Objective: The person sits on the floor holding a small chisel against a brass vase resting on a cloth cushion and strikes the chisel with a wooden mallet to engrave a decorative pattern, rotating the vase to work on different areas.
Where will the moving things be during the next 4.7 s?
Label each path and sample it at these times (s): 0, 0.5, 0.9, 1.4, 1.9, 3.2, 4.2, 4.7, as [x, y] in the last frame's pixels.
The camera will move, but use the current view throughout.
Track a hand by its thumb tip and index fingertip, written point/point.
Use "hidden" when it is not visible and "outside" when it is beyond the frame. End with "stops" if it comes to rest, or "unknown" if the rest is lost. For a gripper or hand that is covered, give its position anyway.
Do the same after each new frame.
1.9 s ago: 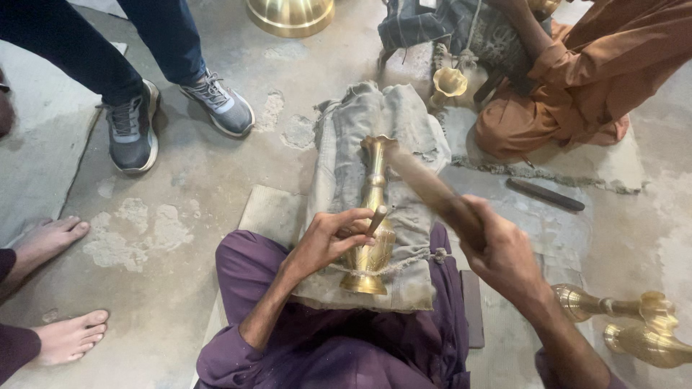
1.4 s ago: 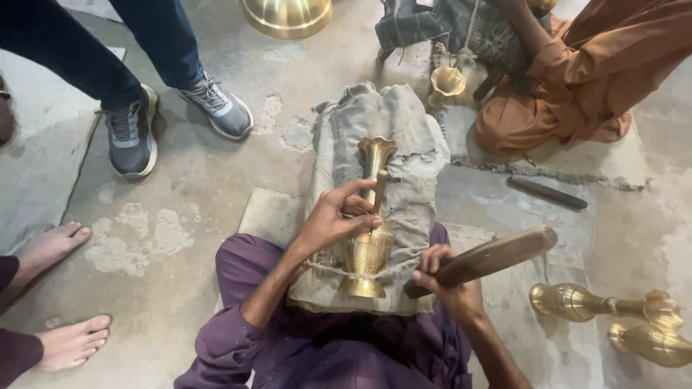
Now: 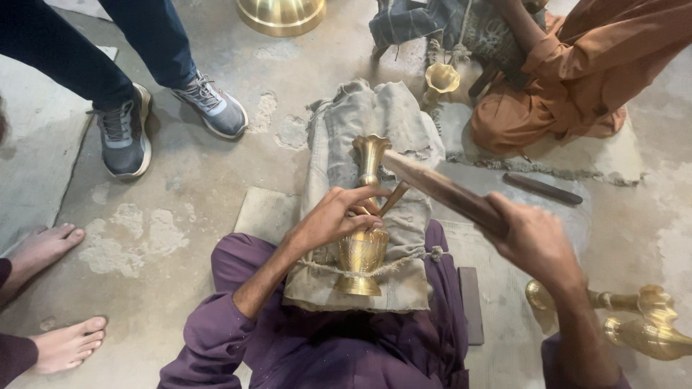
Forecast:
small metal chisel: [391, 200] [385, 199] [379, 195] [378, 196] [373, 201] [374, 206] stops
wooden mallet stick: [449, 194] [439, 185] [460, 135] [445, 167] [438, 161] [436, 148] stops
left hand: [378, 221]/[390, 190] [375, 222]/[382, 188] [375, 221]/[377, 187] [374, 223]/[375, 188] [373, 225]/[369, 192] [371, 227]/[371, 196] stops
right hand: [474, 228]/[486, 207] [469, 214]/[478, 191] [468, 194]/[487, 148] [476, 201]/[462, 159] [467, 198]/[459, 155] [463, 201]/[461, 158] [467, 206]/[459, 168] [460, 205]/[454, 169]

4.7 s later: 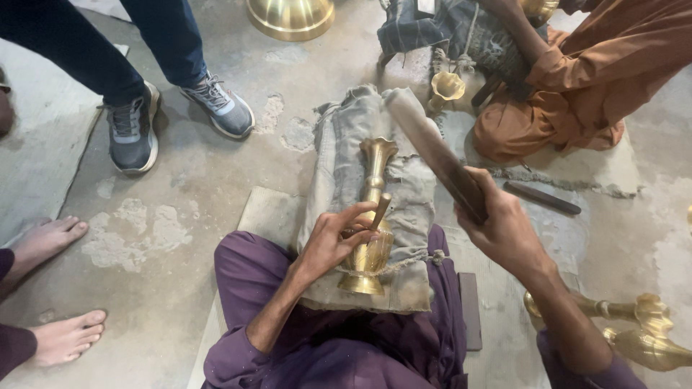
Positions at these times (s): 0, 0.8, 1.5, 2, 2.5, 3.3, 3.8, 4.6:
small metal chisel: [379, 212] [382, 223] [389, 234] [382, 196] [402, 208] [397, 204] [385, 202] [378, 202]
wooden mallet stick: [439, 158] [444, 199] [467, 212] [476, 263] [485, 213] [446, 205] [444, 198] [442, 191]
left hand: [375, 236]/[376, 204] [374, 244]/[382, 211] [373, 251]/[390, 225] [380, 222]/[381, 183] [386, 229]/[405, 200] [382, 226]/[396, 194] [378, 226]/[383, 193] [374, 226]/[374, 192]
right hand: [462, 210]/[457, 175] [456, 223]/[458, 190] [454, 239]/[461, 215] [413, 274]/[427, 271] [458, 254]/[471, 234] [476, 236]/[483, 205] [480, 221]/[479, 191] [479, 209]/[471, 172]

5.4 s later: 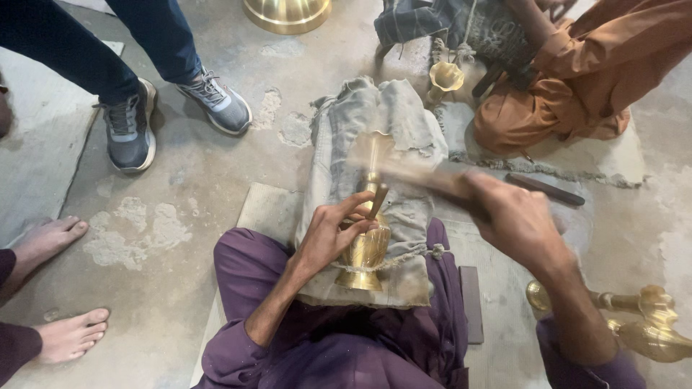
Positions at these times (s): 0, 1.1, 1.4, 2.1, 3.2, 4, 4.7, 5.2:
small metal chisel: [377, 202] [377, 204] [379, 205] [379, 212] [344, 223] [321, 224] [347, 197] [370, 198]
wooden mallet stick: [441, 184] [436, 185] [438, 159] [438, 196] [430, 210] [343, 285] [475, 248] [451, 188]
left hand: [374, 225]/[376, 193] [375, 229]/[376, 198] [375, 230]/[374, 197] [373, 233]/[376, 204] [364, 225]/[366, 198] [343, 234]/[322, 216] [358, 220]/[349, 193] [369, 224]/[368, 190]
right hand: [473, 206]/[466, 169] [465, 205]/[457, 174] [465, 202]/[462, 170] [468, 213]/[461, 186] [456, 241]/[459, 216] [386, 309]/[375, 274] [411, 268]/[427, 258] [446, 244]/[458, 209]

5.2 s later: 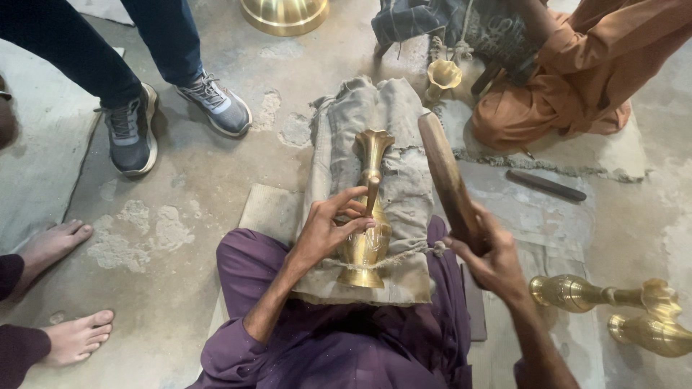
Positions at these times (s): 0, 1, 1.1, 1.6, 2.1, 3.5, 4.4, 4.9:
small metal chisel: [371, 197] [376, 204] [376, 204] [373, 204] [376, 207] [386, 227] [385, 223] [391, 236]
wooden mallet stick: [451, 186] [449, 166] [453, 195] [453, 193] [452, 192] [457, 224] [468, 229] [455, 235]
left hand: [370, 223]/[368, 189] [373, 227]/[373, 194] [373, 228]/[373, 195] [374, 228]/[373, 196] [373, 230]/[374, 198] [376, 243]/[388, 213] [375, 240]/[388, 211] [375, 249]/[398, 231]
right hand: [448, 241]/[459, 206] [483, 214]/[466, 168] [484, 215]/[462, 176] [478, 211]/[455, 171] [474, 208]/[454, 171] [482, 238]/[475, 196] [489, 252]/[492, 219] [478, 254]/[468, 223]

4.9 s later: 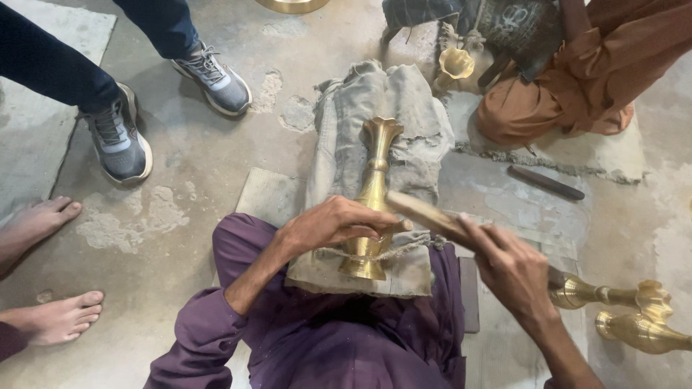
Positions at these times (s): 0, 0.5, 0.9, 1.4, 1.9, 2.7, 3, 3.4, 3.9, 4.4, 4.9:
small metal chisel: [391, 227] [383, 224] [383, 213] [367, 204] [351, 201] [339, 207] [340, 206] [362, 192] [369, 192] [371, 193] [374, 196]
wooden mallet stick: [454, 229] [470, 231] [485, 195] [459, 148] [430, 144] [437, 165] [447, 165] [451, 169] [455, 142] [444, 145] [443, 154]
left hand: [374, 240]/[399, 222] [377, 238]/[393, 216] [370, 230]/[381, 202] [368, 226]/[366, 195] [362, 223]/[352, 197] [357, 223]/[338, 200] [358, 222]/[338, 197] [367, 215]/[360, 182] [369, 217]/[366, 184] [370, 219]/[370, 185] [371, 221]/[374, 186]
right hand: [476, 248]/[468, 217] [488, 233]/[481, 214] [492, 219]/[489, 185] [486, 195]/[481, 145] [466, 171]/[431, 130] [450, 167]/[410, 140] [448, 168]/[407, 138] [475, 182]/[449, 140] [481, 191]/[474, 142] [474, 194]/[460, 143] [476, 198]/[465, 153]

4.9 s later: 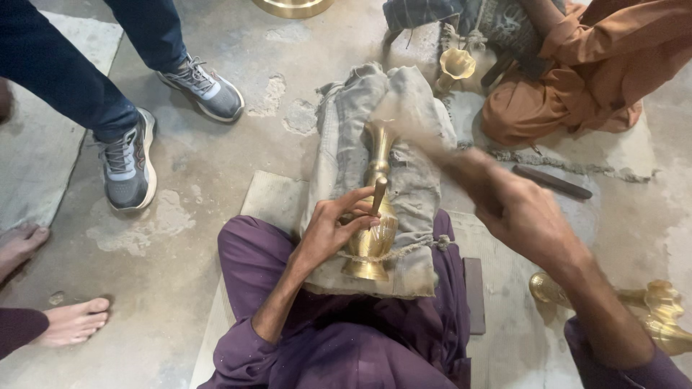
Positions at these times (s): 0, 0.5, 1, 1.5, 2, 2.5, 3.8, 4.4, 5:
small metal chisel: [377, 197] [379, 204] [362, 190] [368, 191] [372, 193] [374, 194] [371, 201] [365, 205] [358, 211]
wooden mallet stick: [446, 155] [444, 180] [447, 190] [454, 173] [470, 180] [471, 181] [465, 177] [451, 157] [473, 194]
left hand: [374, 222]/[377, 187] [374, 225]/[378, 193] [371, 214]/[363, 182] [373, 214]/[367, 182] [375, 218]/[368, 186] [377, 219]/[371, 188] [377, 224]/[371, 193] [373, 227]/[362, 198] [373, 229]/[362, 203]
right hand: [479, 198]/[468, 153] [475, 206]/[468, 164] [484, 222]/[471, 181] [485, 203]/[475, 158] [494, 187]/[463, 157] [497, 190]/[462, 159] [491, 191]/[464, 156] [490, 191]/[462, 148] [499, 196]/[449, 171]

